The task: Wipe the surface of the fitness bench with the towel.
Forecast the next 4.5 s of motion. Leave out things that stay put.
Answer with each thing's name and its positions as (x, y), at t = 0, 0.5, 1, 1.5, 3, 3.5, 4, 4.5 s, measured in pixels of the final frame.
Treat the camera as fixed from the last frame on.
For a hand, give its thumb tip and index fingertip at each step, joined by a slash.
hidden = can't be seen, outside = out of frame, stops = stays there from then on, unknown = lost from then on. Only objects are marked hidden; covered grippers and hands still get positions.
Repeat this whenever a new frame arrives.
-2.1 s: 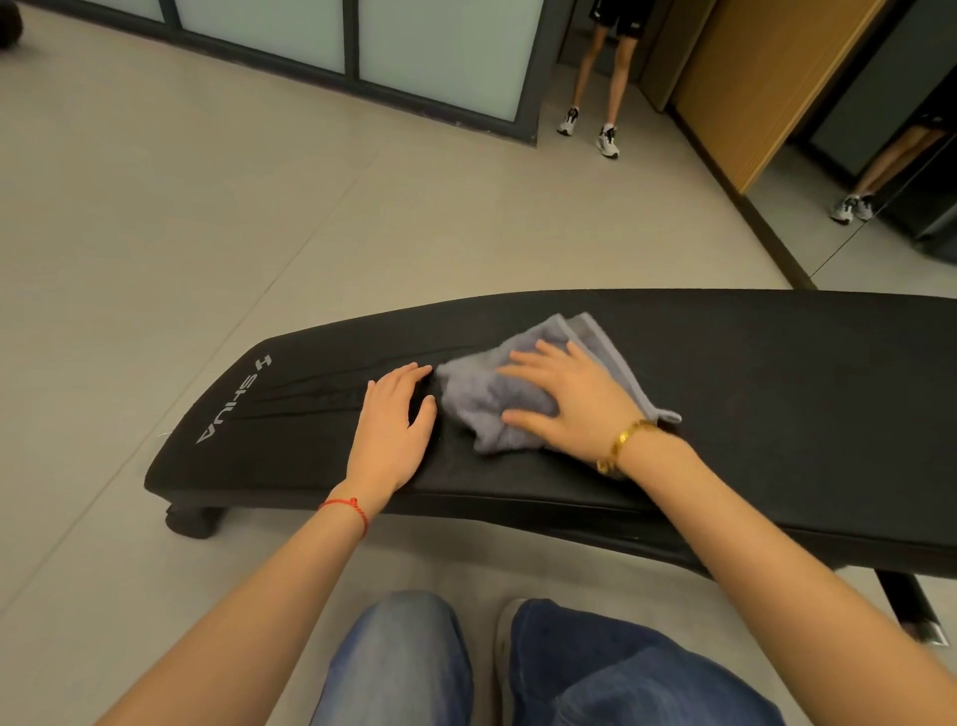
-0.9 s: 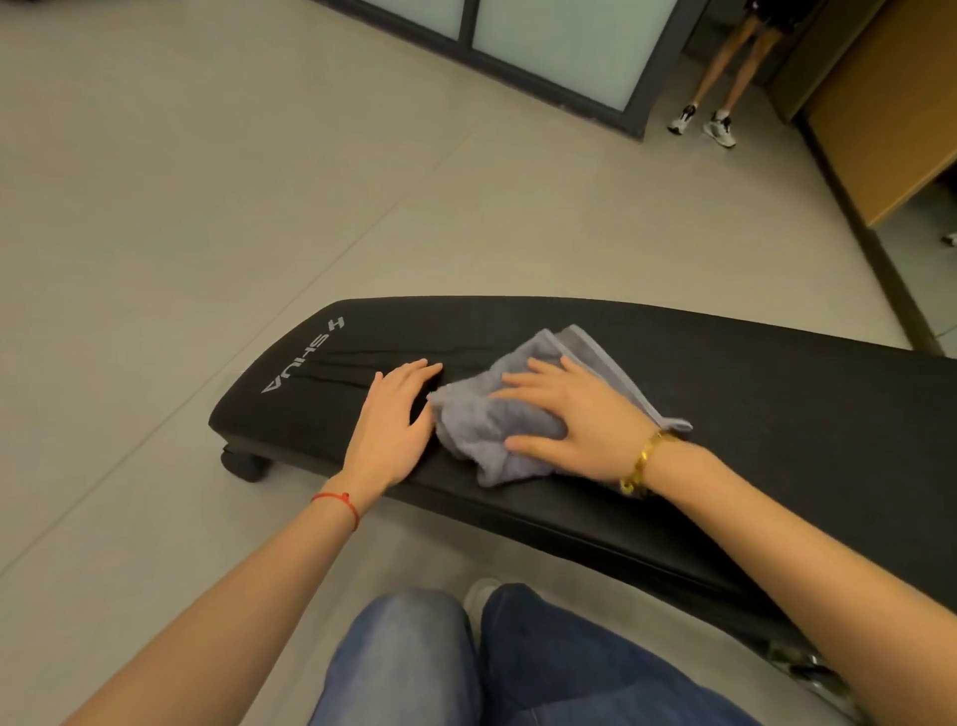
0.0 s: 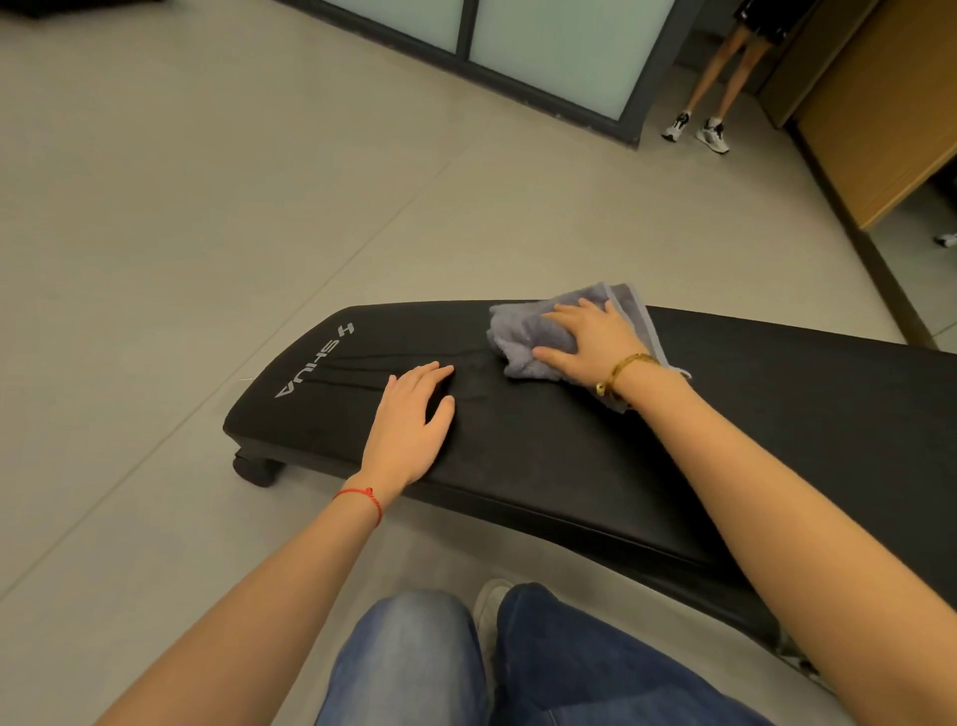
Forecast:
gray towel: (571, 338) (600, 341) (621, 351) (584, 361) (588, 422) (566, 406) (519, 383) (514, 330)
left hand: (446, 394)/(449, 363) (445, 394)/(448, 363) (445, 396)/(448, 365) (446, 395)/(449, 363) (445, 396)/(448, 364) (444, 395)/(448, 364) (405, 386)/(405, 358) (405, 387)/(405, 359)
right hand: (534, 350)/(540, 316) (565, 343)/(572, 313) (584, 355)/(590, 321) (552, 375)/(552, 334) (565, 449)/(547, 393) (536, 436)/(527, 382) (487, 402)/(482, 361) (482, 340)/(488, 314)

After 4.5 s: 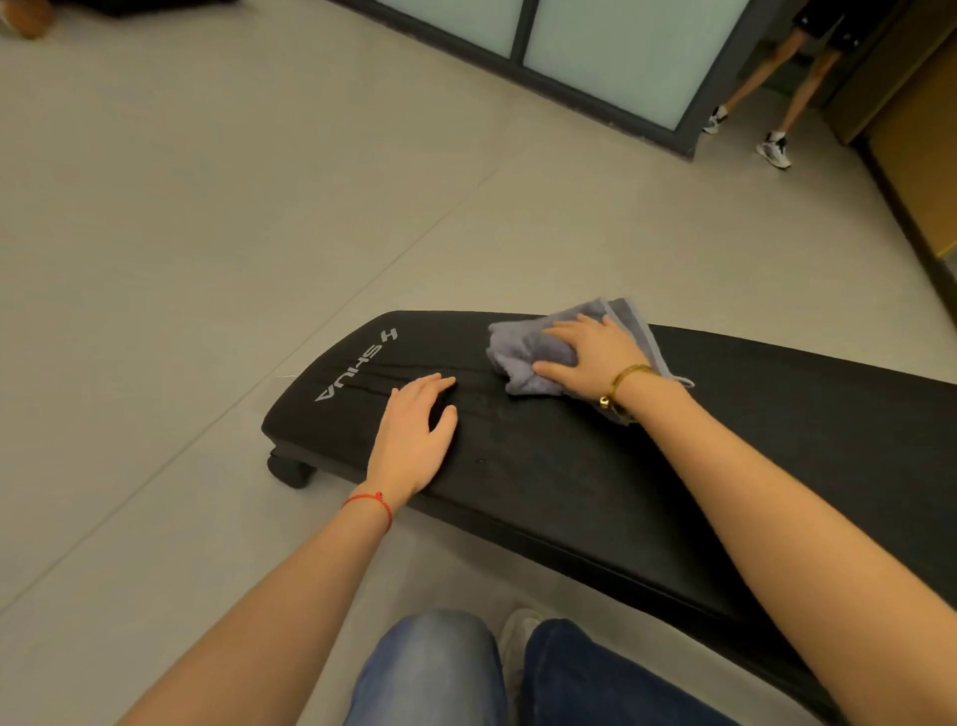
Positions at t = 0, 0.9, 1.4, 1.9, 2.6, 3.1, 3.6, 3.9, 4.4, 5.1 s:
gray towel: (570, 353) (571, 415) (558, 433) (547, 408) (596, 373) (677, 429) (623, 461) (606, 364) (504, 405) (510, 336)
left hand: (451, 405)/(452, 376) (449, 405)/(450, 375) (448, 405)/(449, 376) (448, 405)/(450, 376) (448, 405)/(451, 378) (458, 409)/(459, 382) (465, 411)/(463, 386) (458, 409)/(458, 381) (384, 402)/(385, 380) (382, 400)/(386, 378)
right hand: (536, 362)/(541, 334) (543, 438)/(535, 394) (528, 459)/(515, 407) (520, 431)/(508, 384) (558, 385)/(562, 348) (637, 445)/(637, 393) (583, 489)/(570, 425) (565, 370)/(573, 340) (488, 427)/(468, 388) (477, 344)/(485, 326)

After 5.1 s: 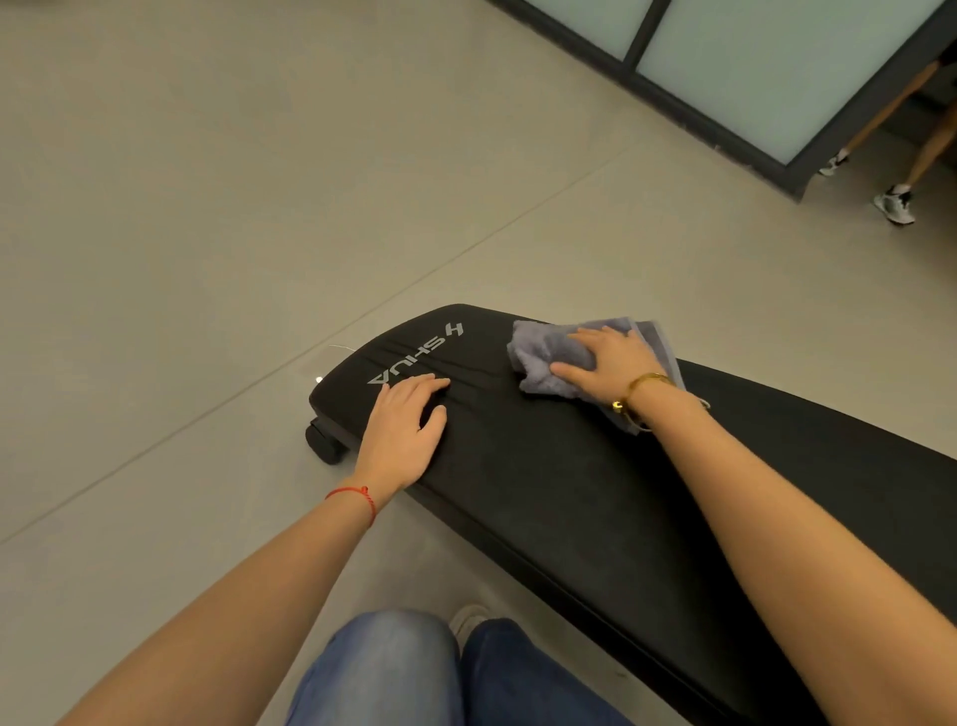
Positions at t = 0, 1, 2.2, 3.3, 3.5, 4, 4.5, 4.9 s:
gray towel: (591, 362) (562, 387) (534, 361) (509, 361) (462, 380) (439, 346) (402, 331) (441, 314)
left hand: (440, 402)/(447, 379) (399, 389)/(403, 368) (390, 384)/(395, 367) (391, 384)/(395, 367) (362, 385)/(361, 366) (353, 378)/(350, 367) (343, 383)/(338, 367) (340, 388)/(333, 371)
right hand: (553, 364)/(563, 345) (531, 397)/(528, 362) (499, 368)/(505, 345) (471, 363)/(486, 338) (431, 393)/(432, 358) (409, 356)/(415, 334) (373, 336)/(385, 324) (413, 318)/(425, 311)

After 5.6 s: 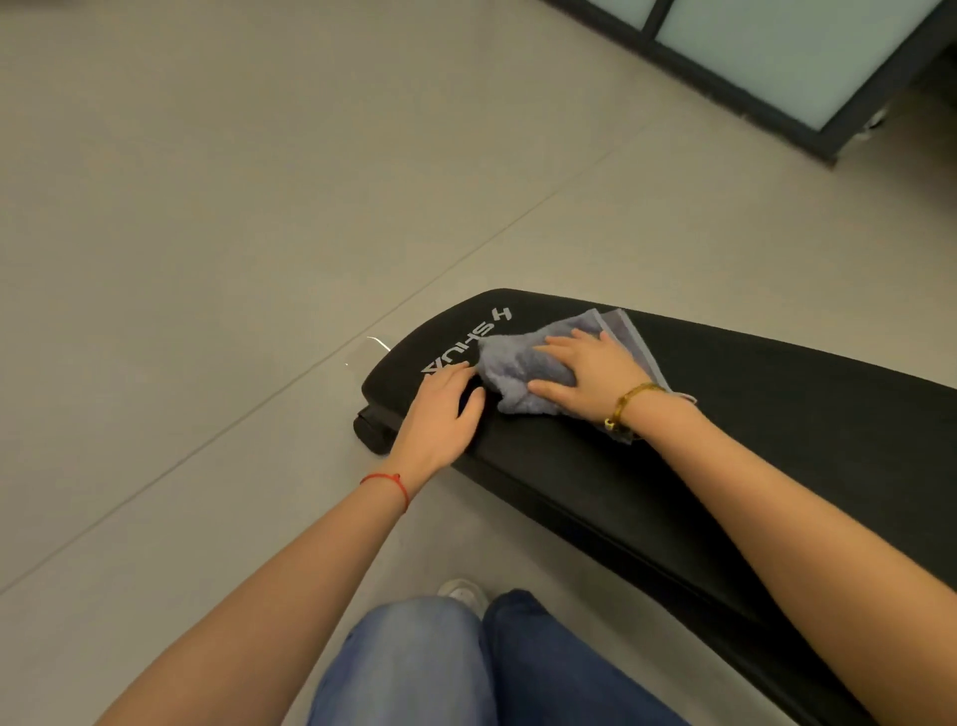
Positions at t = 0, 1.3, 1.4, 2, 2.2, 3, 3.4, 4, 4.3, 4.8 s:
gray towel: (570, 367) (679, 459) (706, 452) (776, 465) (776, 384) (676, 393) (739, 373) (729, 523) (531, 455) (558, 476)
left hand: (480, 387)/(482, 366) (514, 388)/(514, 360) (513, 387)/(515, 361) (514, 386)/(514, 360) (514, 387)/(514, 360) (515, 388)/(515, 362) (513, 387)/(515, 361) (473, 404)/(475, 379) (435, 412)/(439, 387) (427, 406)/(433, 384)
right hand: (531, 383)/(532, 345) (639, 487)/(625, 415) (671, 479)/(648, 408) (729, 488)/(705, 411) (718, 378)/(729, 346) (627, 410)/(625, 366) (692, 383)/(694, 345) (672, 559)/(645, 467) (489, 504)/(472, 428) (479, 497)/(498, 436)

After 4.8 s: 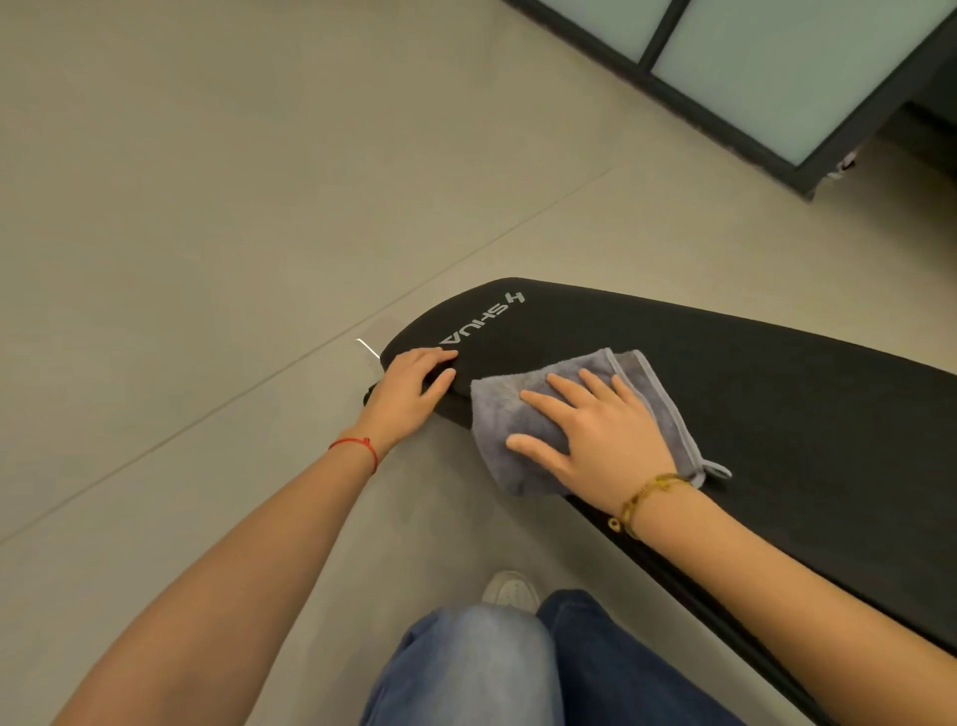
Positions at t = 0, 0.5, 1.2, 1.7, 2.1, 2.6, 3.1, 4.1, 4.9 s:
gray towel: (580, 424) (565, 429) (555, 427) (566, 426) (700, 495) (756, 525) outside outside outside
left hand: (448, 372)/(453, 354) (448, 371)/(453, 352) (449, 372)/(453, 354) (449, 374)/(450, 352) (474, 379)/(465, 356) (627, 412)/(629, 384) (754, 461)/(740, 419) outside outside
right hand: (509, 437)/(522, 391) (512, 473)/(509, 394) (512, 462)/(505, 390) (519, 477)/(516, 401) (650, 548)/(636, 460) (691, 561)/(694, 481) (942, 705)/(936, 598) outside outside

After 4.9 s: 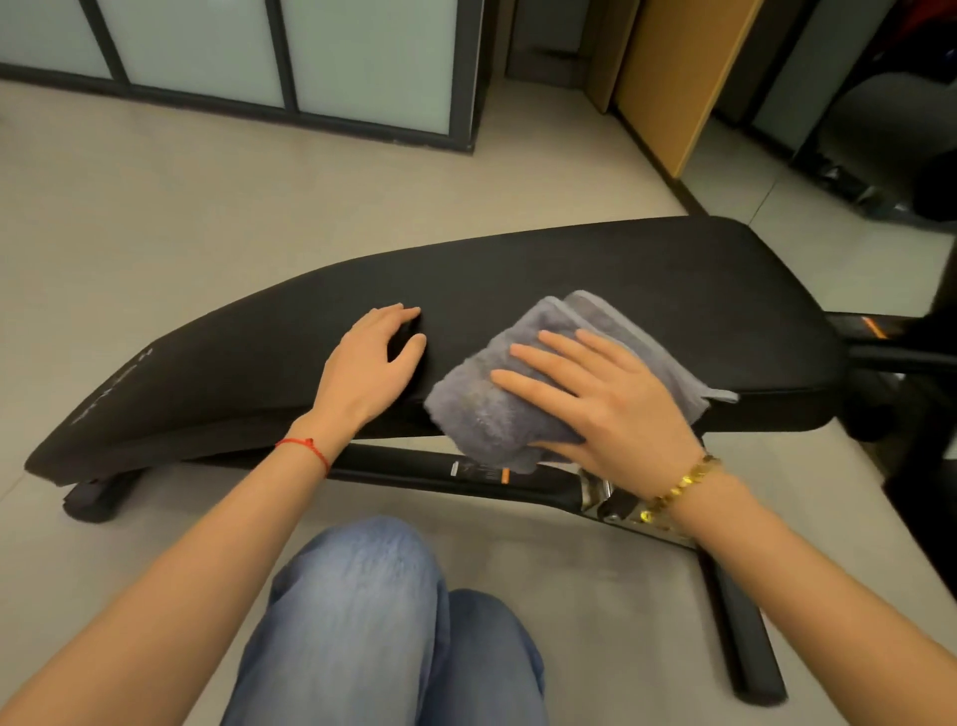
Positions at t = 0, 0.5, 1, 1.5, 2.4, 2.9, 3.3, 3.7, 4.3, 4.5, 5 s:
gray towel: (559, 382) (576, 383) (602, 379) (622, 378) (792, 309) (783, 292) (785, 293) (800, 331) (693, 220) (687, 219) (572, 236)
left hand: (418, 334)/(416, 304) (465, 330)/(467, 299) (465, 329)/(467, 298) (466, 330)/(467, 298) (618, 317)/(610, 279) (619, 317)/(610, 277) (620, 318)/(612, 279) (621, 316)/(612, 277) (570, 233)/(551, 218) (563, 231)/(532, 221) (518, 245)/(479, 237)
right hand: (531, 429)/(507, 366) (541, 428)/(523, 365) (556, 425)/(543, 361) (574, 428)/(560, 361) (782, 274)/(803, 251) (764, 260)/(784, 252) (769, 258)/(783, 259) (791, 292)/(808, 260) (656, 209)/(656, 213) (658, 207)/(652, 211) (541, 218)/(537, 238)

